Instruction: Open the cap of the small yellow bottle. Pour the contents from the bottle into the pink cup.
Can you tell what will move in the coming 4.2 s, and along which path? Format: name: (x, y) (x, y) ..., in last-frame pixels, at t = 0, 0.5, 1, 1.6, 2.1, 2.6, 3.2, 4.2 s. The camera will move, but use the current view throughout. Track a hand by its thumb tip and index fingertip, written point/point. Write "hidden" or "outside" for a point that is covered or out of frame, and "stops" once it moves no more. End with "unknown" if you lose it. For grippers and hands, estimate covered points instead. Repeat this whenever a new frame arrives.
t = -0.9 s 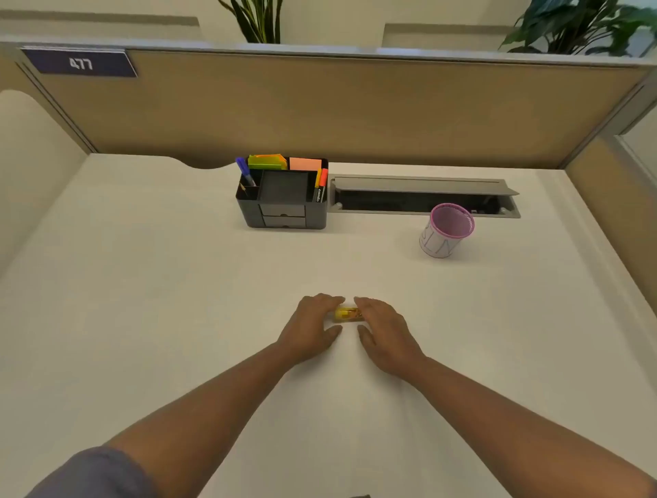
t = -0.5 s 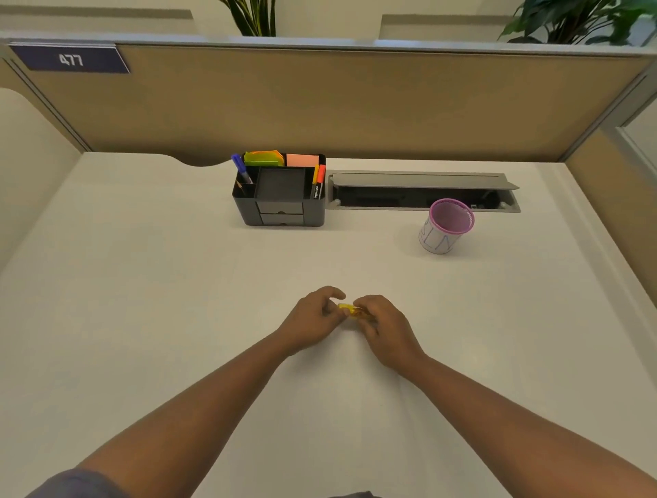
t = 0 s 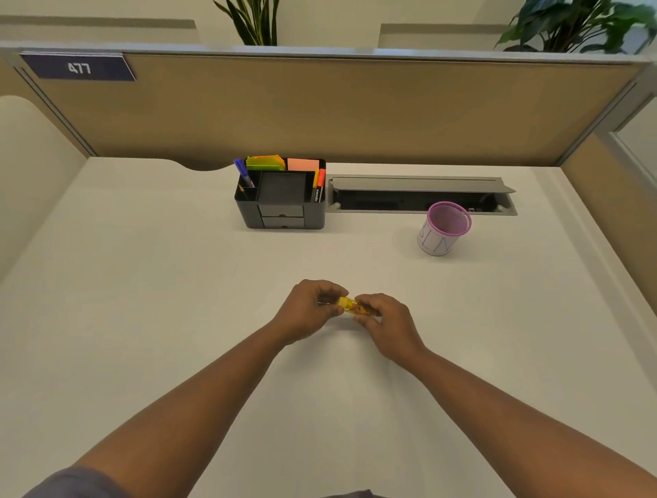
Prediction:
small clear yellow bottle: (358, 309) (357, 306) (355, 298) (386, 272) (460, 229) (462, 226) (462, 228) (463, 205)
yellow bottle cap: (344, 302) (343, 299) (338, 287) (334, 283) (352, 266) (357, 265) stops
left hand: (340, 311)/(346, 295) (337, 305)/(343, 291) (337, 293)/(341, 282) (336, 287)/(338, 280) (354, 269)/(355, 264) (358, 267)/(361, 263) stops
right hand: (358, 317)/(356, 301) (355, 314)/(354, 299) (355, 311)/(357, 297) (385, 286)/(388, 272) (455, 231)/(462, 221) (459, 230)/(464, 219) (464, 230)/(466, 220) (463, 207)/(474, 187)

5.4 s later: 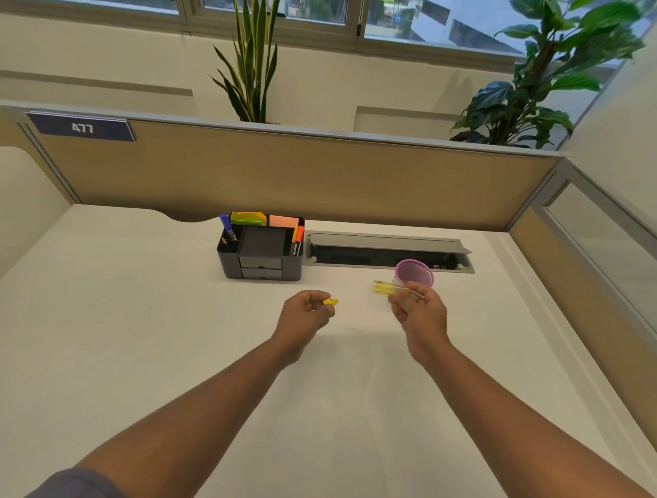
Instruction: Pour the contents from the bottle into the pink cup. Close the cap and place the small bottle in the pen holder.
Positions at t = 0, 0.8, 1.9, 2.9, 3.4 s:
small clear yellow bottle: (386, 289) (329, 324) (316, 326) (267, 242) (267, 242)
yellow bottle cap: (330, 302) (311, 322) (300, 318) (252, 241) (252, 241)
left hand: (330, 308)/(330, 300) (307, 324)/(310, 312) (291, 319)/(296, 316) (262, 302)/(266, 299) (263, 297)/(266, 294)
right hand: (398, 293)/(405, 284) (344, 327)/(344, 315) (326, 337)/(325, 330) (273, 249)/(273, 240) (279, 250)/(284, 233)

